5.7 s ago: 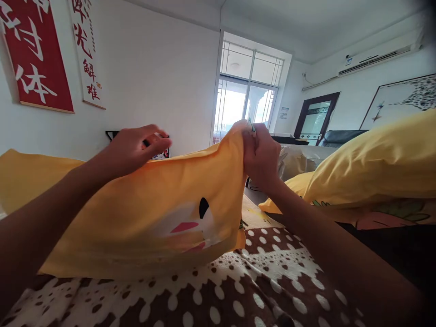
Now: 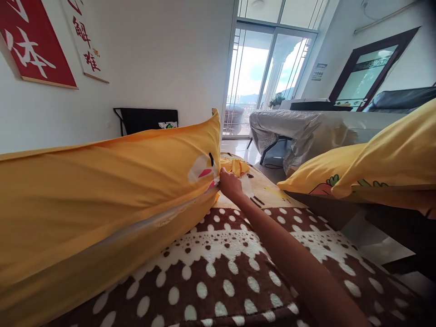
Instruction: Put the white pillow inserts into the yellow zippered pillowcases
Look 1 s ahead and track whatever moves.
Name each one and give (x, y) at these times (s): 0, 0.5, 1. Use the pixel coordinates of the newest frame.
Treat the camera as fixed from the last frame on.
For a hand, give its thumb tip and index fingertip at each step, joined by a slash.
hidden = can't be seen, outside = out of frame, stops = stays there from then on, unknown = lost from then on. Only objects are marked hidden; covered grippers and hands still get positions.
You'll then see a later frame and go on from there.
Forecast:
right hand: (222, 180)/(220, 174) (204, 215)/(206, 212) (206, 211)/(205, 210)

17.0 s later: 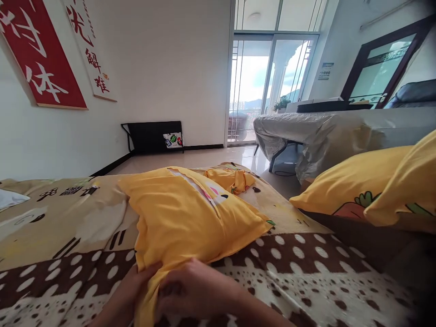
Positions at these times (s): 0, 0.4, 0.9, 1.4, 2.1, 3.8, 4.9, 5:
pillow in yellow bunny-print zippered pillowcase: (191, 216) (184, 217) (174, 223) (169, 220) (169, 225) (170, 230) stops
left hand: (166, 265)/(167, 255) (175, 272)/(175, 259) unknown
right hand: (167, 295)/(171, 292) (245, 204)/(244, 211) (236, 211)/(241, 222) (216, 205)/(217, 219) (214, 230)/(210, 220) (240, 243)/(242, 240) (229, 238)/(228, 234) (226, 242)/(219, 233)

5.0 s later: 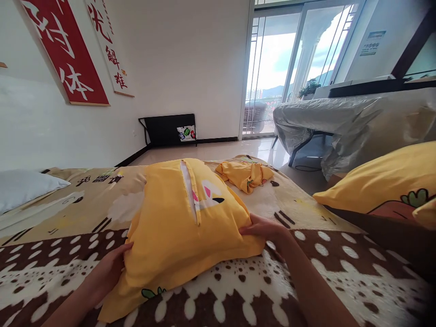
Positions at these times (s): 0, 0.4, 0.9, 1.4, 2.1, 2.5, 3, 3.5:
left hand: (137, 245)/(143, 247) (145, 248)/(136, 255) unknown
right hand: (242, 232)/(235, 224) (244, 233)/(232, 223) (240, 230)/(230, 220) (247, 222)/(249, 216) (207, 250)/(202, 253) (208, 251)/(207, 257) (209, 255)/(206, 259) (195, 259)/(195, 265)

